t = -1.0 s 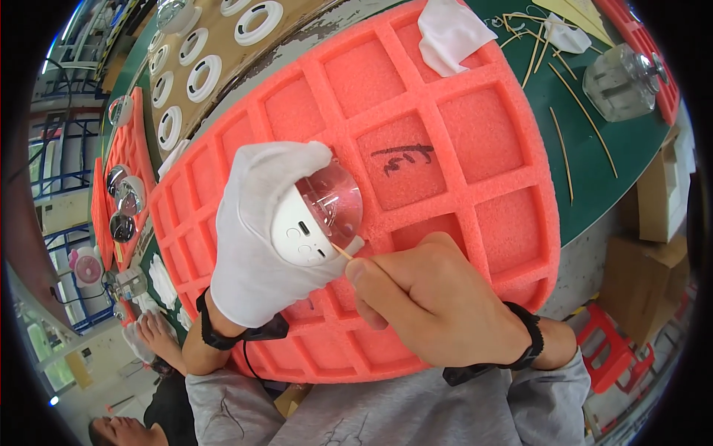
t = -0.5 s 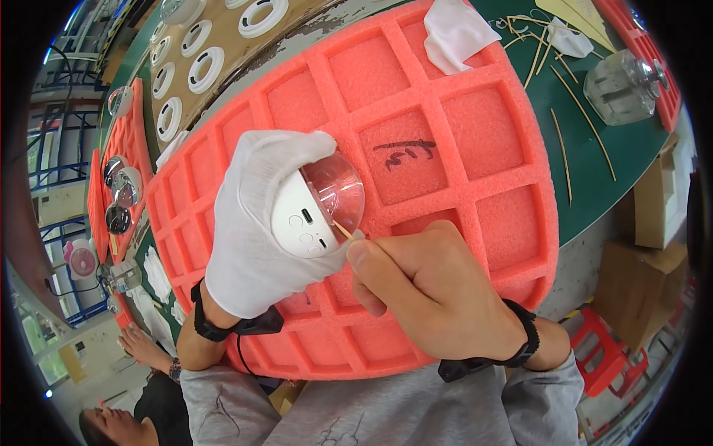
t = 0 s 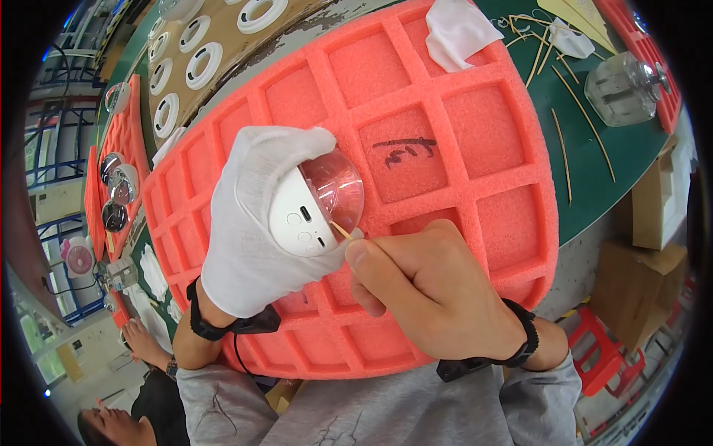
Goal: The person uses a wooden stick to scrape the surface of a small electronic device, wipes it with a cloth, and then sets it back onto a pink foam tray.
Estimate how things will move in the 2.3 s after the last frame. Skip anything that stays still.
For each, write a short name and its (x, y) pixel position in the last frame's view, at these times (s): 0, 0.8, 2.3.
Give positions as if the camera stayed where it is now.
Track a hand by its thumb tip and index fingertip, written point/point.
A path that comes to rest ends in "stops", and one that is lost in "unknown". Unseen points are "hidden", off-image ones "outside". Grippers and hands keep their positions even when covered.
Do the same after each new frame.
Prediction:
white device with clear dome: (305, 216) (290, 236) (249, 275)
thin wooden stick: (343, 232) (388, 305) (266, 286)
right hand: (357, 251)/(378, 296) (338, 301)/(345, 315) (270, 293)/(255, 290)

